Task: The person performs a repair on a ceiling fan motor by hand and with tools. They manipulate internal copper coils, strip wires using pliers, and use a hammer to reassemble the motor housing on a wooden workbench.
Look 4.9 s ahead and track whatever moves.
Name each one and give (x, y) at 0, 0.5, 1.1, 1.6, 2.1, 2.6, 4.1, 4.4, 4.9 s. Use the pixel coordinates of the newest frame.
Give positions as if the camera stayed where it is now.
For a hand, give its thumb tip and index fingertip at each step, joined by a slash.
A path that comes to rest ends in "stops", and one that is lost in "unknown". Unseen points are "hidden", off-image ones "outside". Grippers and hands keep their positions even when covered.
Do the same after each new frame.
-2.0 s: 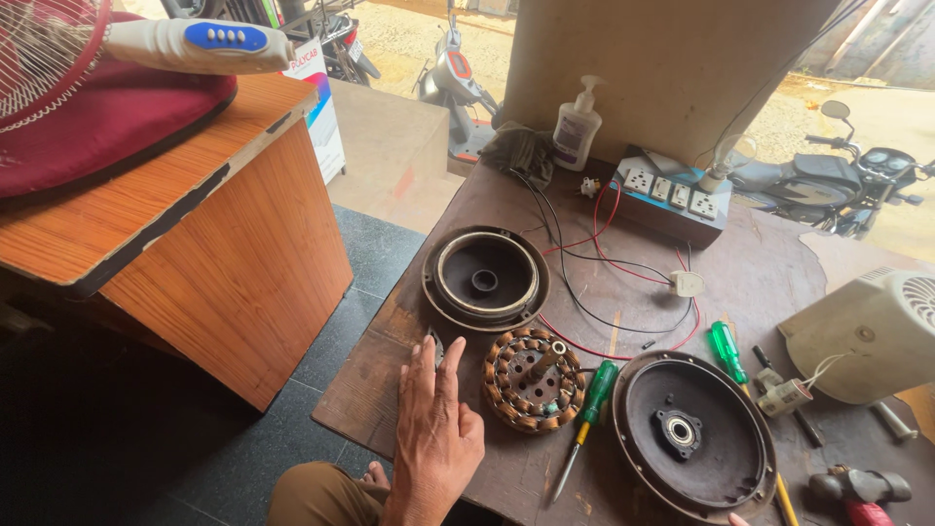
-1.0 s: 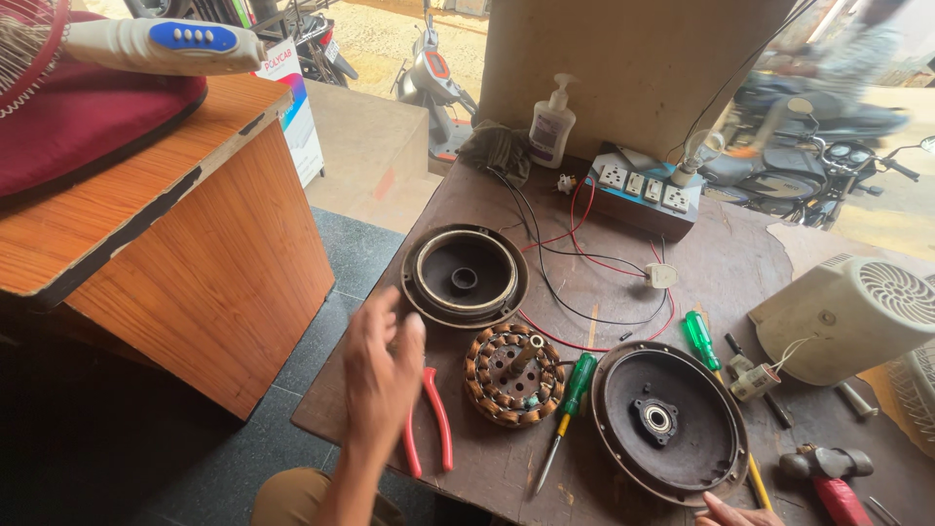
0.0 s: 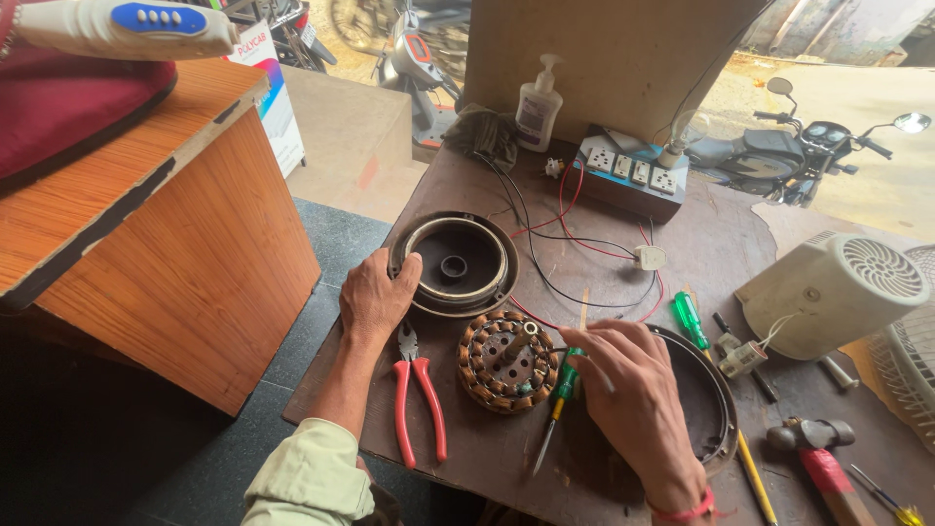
copper-wound stator with shaft: (507, 361) (507, 361) (507, 361) (507, 361) (507, 361) (507, 361) (509, 336) (506, 342) (505, 346)
left hand: (418, 255)/(395, 273) (395, 236)/(386, 251) (391, 237)/(376, 241) (389, 237)/(379, 240) (387, 236)/(380, 240) (385, 232)/(380, 238) (505, 356)/(507, 349) (528, 370)/(535, 347) (518, 360)/(518, 352)
right hand: (572, 355)/(569, 327) (564, 352)/(554, 331) (565, 362)/(549, 344) (544, 370)/(544, 352) (551, 372)/(537, 357) (536, 378)/(529, 357) (540, 375)/(548, 365) (547, 380)/(544, 363) (555, 378)/(552, 366)

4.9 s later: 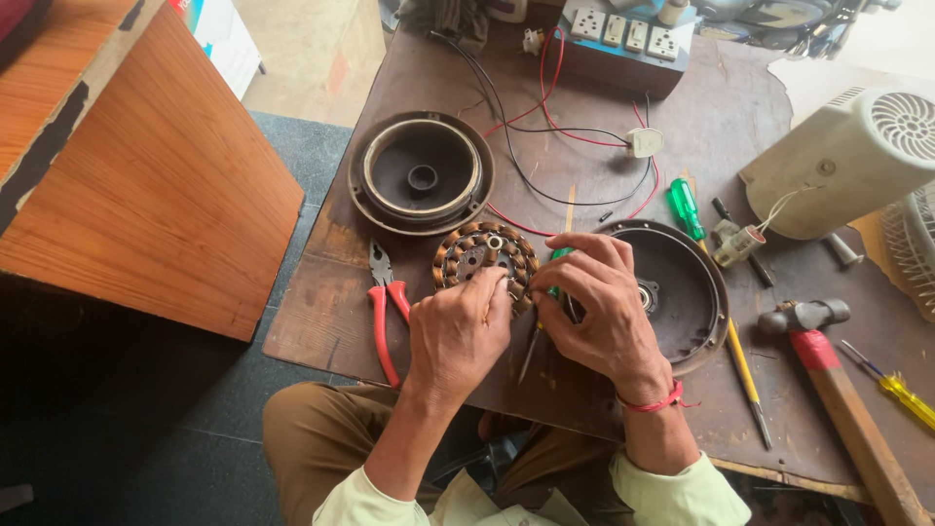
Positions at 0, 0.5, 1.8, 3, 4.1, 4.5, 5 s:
left hand: (502, 280)/(502, 271) (497, 280)/(500, 265) (497, 279)/(505, 258) (426, 278)/(414, 266) (474, 362)/(483, 337) (374, 367)/(343, 303) (309, 251)/(275, 219)
right hand: (542, 296)/(538, 284) (551, 276)/(543, 269) (515, 289)/(511, 271) (536, 269)/(526, 254) (504, 347)/(506, 328) (497, 399)/(499, 373) (476, 377)/(482, 365)

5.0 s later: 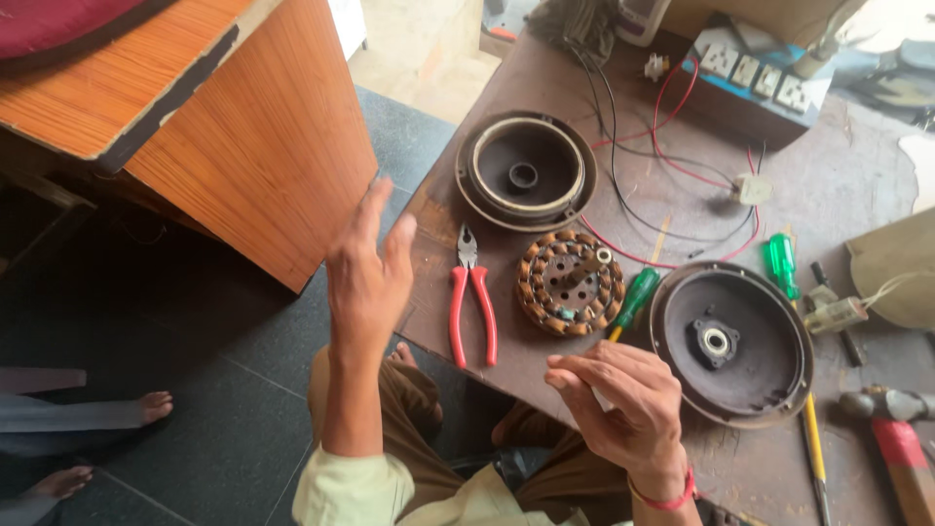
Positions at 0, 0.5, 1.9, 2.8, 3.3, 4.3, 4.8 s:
copper-wound stator with shaft: (570, 282) (570, 282) (577, 264) (589, 273) (574, 263) stops
left hand: (407, 221)/(382, 185) (542, 308)/(542, 283) (595, 304)/(599, 293) (589, 332)/(599, 279) (575, 315)/(597, 288) (594, 308)/(607, 259) (572, 313)/(587, 285)
right hand: (551, 374)/(560, 364) (692, 333)/(692, 323) (642, 344)/(655, 339) (654, 328)/(657, 314) (614, 320)/(595, 302) (618, 289)/(614, 271) (615, 288)/(619, 278)

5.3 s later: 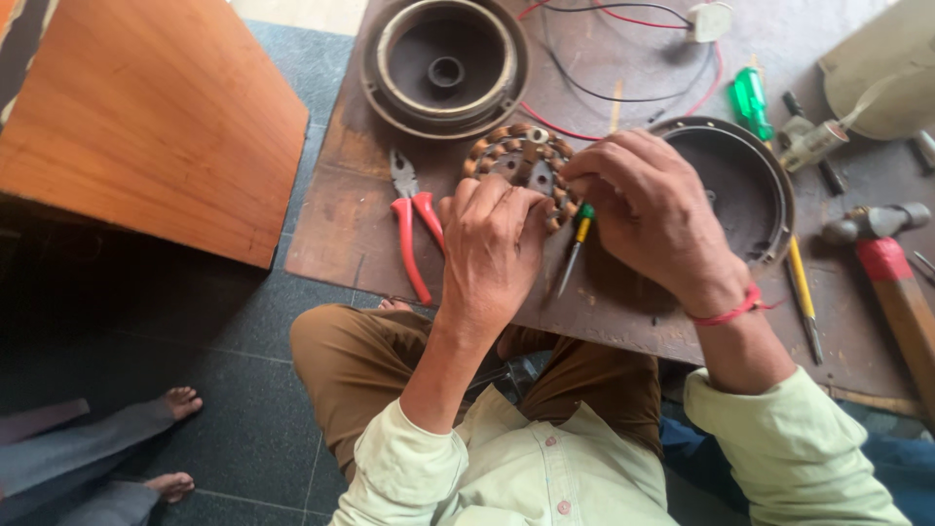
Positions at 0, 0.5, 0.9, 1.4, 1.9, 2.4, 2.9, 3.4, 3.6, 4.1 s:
copper-wound stator with shaft: (520, 171) (521, 169) (525, 180) (525, 189) (524, 188) (524, 186) (524, 187) (527, 197) stops
motor housing with silver rotor ring: (446, 66) (446, 66) (446, 66) (446, 66) (446, 66) (446, 66) (446, 66) (446, 66) (446, 66) (465, 76)
left hand: (543, 212)/(544, 202) (550, 204)/(540, 199) (563, 240)/(548, 224) (524, 246)/(542, 226) (517, 251)/(534, 228) (516, 243)/(525, 216) (529, 246)/(540, 210) (475, 227)/(467, 211) (415, 201)/(401, 184) (409, 58)/(380, 51)
right hand: (587, 190)/(570, 174) (553, 214)/(546, 182) (565, 202)/(560, 188) (603, 199)/(586, 197) (555, 244)/(543, 220) (534, 250)/(526, 212) (547, 223)/(547, 191) (603, 183)/(610, 165) (569, 172)/(578, 136) (558, 177)/(552, 151)

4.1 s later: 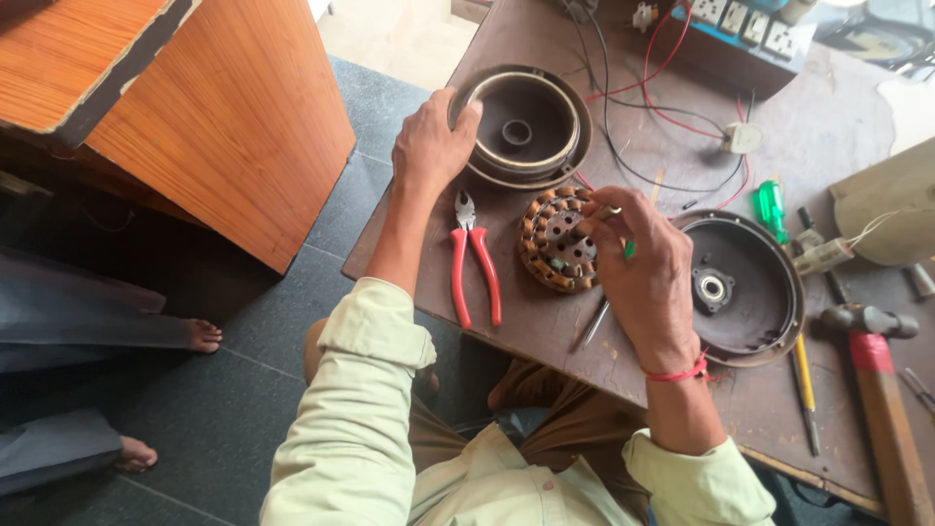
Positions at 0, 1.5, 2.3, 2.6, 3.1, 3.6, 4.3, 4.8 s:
copper-wound stator with shaft: (567, 238) (610, 165) (525, 124) (516, 126) (519, 133) (511, 131) (519, 132) (528, 131)
motor housing with silver rotor ring: (519, 127) (522, 128) (525, 142) (519, 139) (520, 141) (516, 142) (518, 144) (528, 145)
left hand: (476, 103)/(449, 92) (484, 112)/(461, 121) (457, 85)/(475, 133) (474, 88)/(475, 119) (488, 102)/(473, 124) (462, 94)/(465, 127) (446, 94)/(455, 130) (449, 102)/(456, 124)
right hand: (598, 221)/(599, 198) (685, 134)/(719, 112) (543, 76)/(556, 41) (532, 91)/(542, 63) (529, 95)/(543, 78) (525, 93)/(549, 75) (521, 86)/(537, 74) (537, 94)/(528, 45)

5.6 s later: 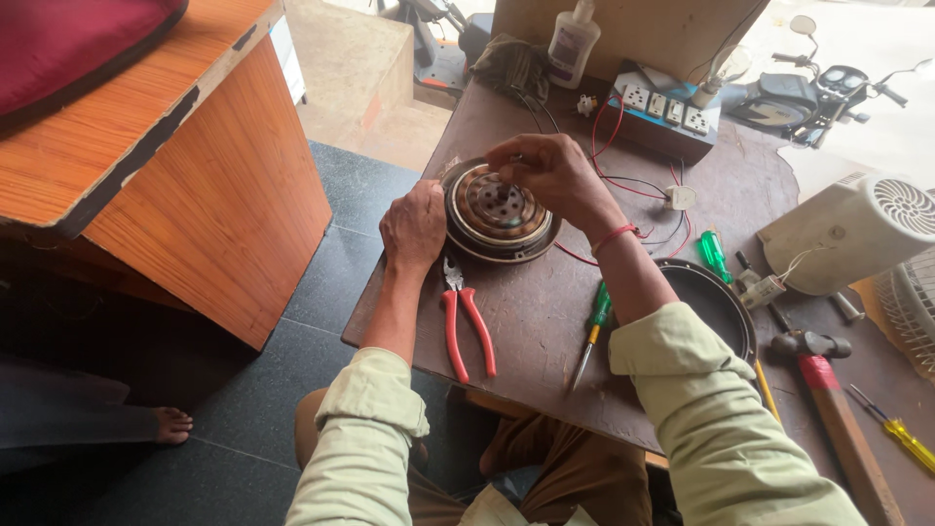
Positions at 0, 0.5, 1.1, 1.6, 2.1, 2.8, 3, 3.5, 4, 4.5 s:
copper-wound stator with shaft: (498, 203) (499, 203) (498, 204) (501, 196) (501, 196) (501, 196) (495, 205) (478, 253) stops
motor housing with silver rotor ring: (498, 212) (499, 212) (498, 213) (498, 209) (501, 204) (502, 204) (500, 214) (479, 262) stops
dark motor cover with bearing: (698, 311) (698, 311) (698, 311) (698, 311) (698, 311) (698, 311) (675, 317) (681, 317) (686, 314) (709, 322)
red-handled pliers: (462, 311) (462, 311) (462, 311) (462, 311) (498, 308) (546, 319) stops
left hand: (434, 182)/(440, 187) (433, 184)/(440, 192) (430, 185)/(437, 190) (427, 186)/(433, 190) (432, 182)/(433, 178) (439, 210)/(451, 212) (433, 233)/(443, 236) (419, 289)/(419, 280) (411, 319)/(402, 297) (597, 381)/(595, 342)
right hand: (500, 173)/(495, 151) (496, 168)/(492, 146) (504, 170)/(496, 158) (511, 209)/(509, 213) (481, 345)/(491, 325) (654, 389)/(670, 347) (647, 384)/(660, 350) (668, 379)/(660, 347) (700, 350)/(718, 335) (758, 350)/(760, 335)

